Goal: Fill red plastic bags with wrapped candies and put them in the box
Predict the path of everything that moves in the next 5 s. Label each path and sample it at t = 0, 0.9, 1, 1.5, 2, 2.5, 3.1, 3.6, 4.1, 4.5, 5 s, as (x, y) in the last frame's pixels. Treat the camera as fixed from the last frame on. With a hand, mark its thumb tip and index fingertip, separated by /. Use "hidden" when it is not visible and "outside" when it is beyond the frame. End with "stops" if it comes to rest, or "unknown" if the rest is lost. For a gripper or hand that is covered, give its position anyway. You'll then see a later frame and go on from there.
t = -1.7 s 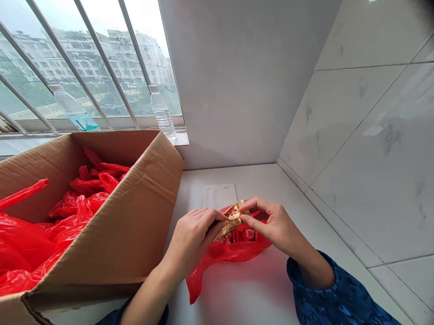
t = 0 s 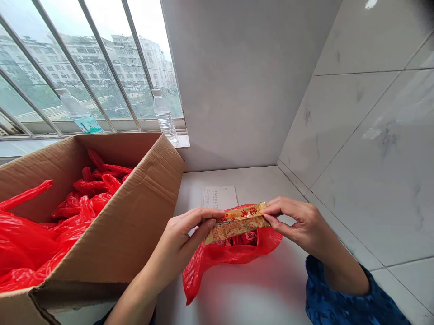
long gold-wrapped candy bar: (236, 223) (237, 223) (237, 223) (236, 222) (237, 223) (237, 223) (237, 222) (240, 215) (249, 224) (219, 230) (221, 234)
left hand: (211, 220)/(224, 219) (211, 222)/(223, 214) (211, 222)/(223, 214) (210, 223)/(222, 215) (210, 222)/(221, 214) (211, 221)/(222, 213) (211, 222)/(223, 213) (214, 225)/(224, 213) (214, 249)/(216, 239) (206, 241)/(216, 208) (207, 250)/(227, 213)
right hand: (269, 215)/(265, 219) (271, 217)/(265, 218) (272, 217)/(265, 219) (271, 217)/(266, 219) (271, 217)/(267, 219) (271, 217)/(267, 220) (271, 217)/(267, 221) (270, 217)/(267, 213) (271, 226)/(257, 227) (234, 233)/(222, 239) unknown

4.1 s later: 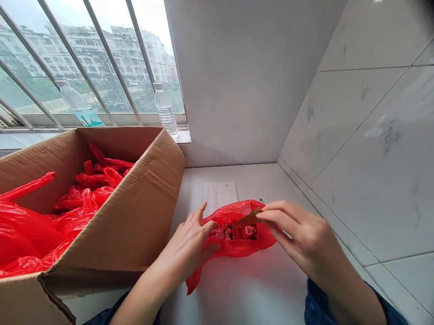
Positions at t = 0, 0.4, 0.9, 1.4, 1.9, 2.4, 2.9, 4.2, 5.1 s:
long gold-wrapped candy bar: (250, 218) (219, 224) (221, 227) (226, 233) stops
left hand: (214, 242)/(216, 233) (206, 234)/(216, 203) (207, 243)/(228, 208) (213, 241)/(227, 208) (230, 236)/(223, 231) (222, 227)/(223, 227) (215, 218)/(220, 217) (226, 218)/(221, 227) (224, 215)/(221, 227)
right hand: (271, 221)/(258, 220) (234, 227)/(222, 233) unknown

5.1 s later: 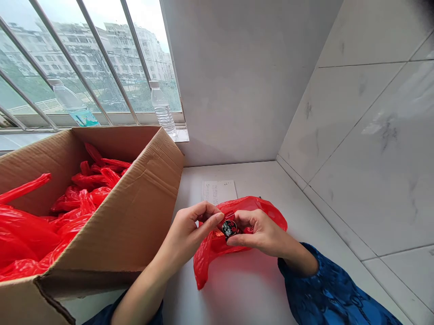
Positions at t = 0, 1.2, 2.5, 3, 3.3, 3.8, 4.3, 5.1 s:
dark red candy packet with cream heart: hidden hidden (236, 222) (233, 227) (233, 215) (234, 213) (234, 214) (244, 222)
left hand: (223, 214)/(220, 226) (224, 219)/(224, 227) (231, 231)/(219, 242) (227, 218)/(216, 230) (223, 211)/(215, 224) (224, 215)/(216, 231) (225, 217)/(216, 234) (222, 220)/(226, 221)
right hand: (227, 243)/(231, 240) (238, 224)/(240, 228) (240, 205)/(242, 216) (235, 215)/(230, 208) (232, 222)/(229, 214) (238, 215)/(232, 213) (234, 215)/(231, 221) (245, 224)/(246, 233)

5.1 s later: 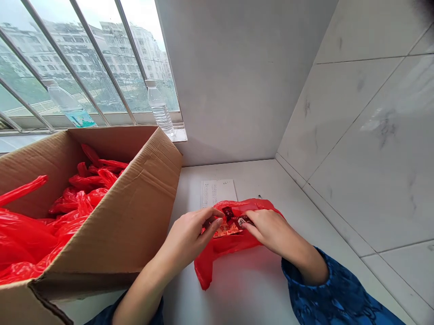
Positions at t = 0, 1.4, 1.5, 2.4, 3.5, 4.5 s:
small red and black wrapped candy: (229, 213) (229, 213) (228, 213) (227, 224) (232, 230) (227, 225)
left hand: (221, 220)/(225, 220) (220, 220)/(220, 226) (223, 224)/(224, 229) (221, 215)/(215, 230) (219, 214)/(219, 226) (220, 211)/(222, 225)
right hand: (244, 223)/(245, 232) (231, 216)/(232, 214) (227, 217)/(232, 214) (225, 238)/(238, 239) (226, 250)/(246, 247) (229, 249)/(255, 251)

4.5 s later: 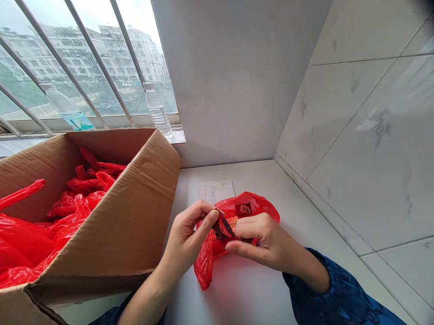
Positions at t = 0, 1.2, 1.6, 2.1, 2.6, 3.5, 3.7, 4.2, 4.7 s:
small red and black wrapped candy: (223, 227) (223, 214) (223, 215) (222, 219) (226, 222) (225, 217) (225, 216) (223, 215) (227, 216)
left hand: (217, 213)/(220, 227) (216, 209)/(219, 211) (227, 221)/(225, 210) (230, 225)/(229, 214) (235, 229)/(231, 220) (223, 224)/(234, 205) (224, 227)/(235, 203) (226, 221)/(231, 203) (226, 223)/(230, 204)
right hand: (226, 250)/(252, 252) (237, 216)/(230, 212) (235, 223)/(230, 212) (237, 223)/(230, 223) (240, 218)/(235, 225) (238, 216)/(231, 218) (237, 216)/(232, 224) (235, 215)/(231, 220) (234, 213)/(233, 220)

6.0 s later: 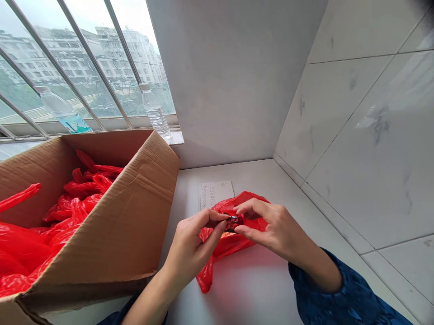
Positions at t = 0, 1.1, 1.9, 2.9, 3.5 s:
right hand: (238, 229)/(236, 219) (243, 223)/(241, 230) (242, 219)/(236, 223) (242, 221)/(234, 222) (232, 230)/(225, 216)

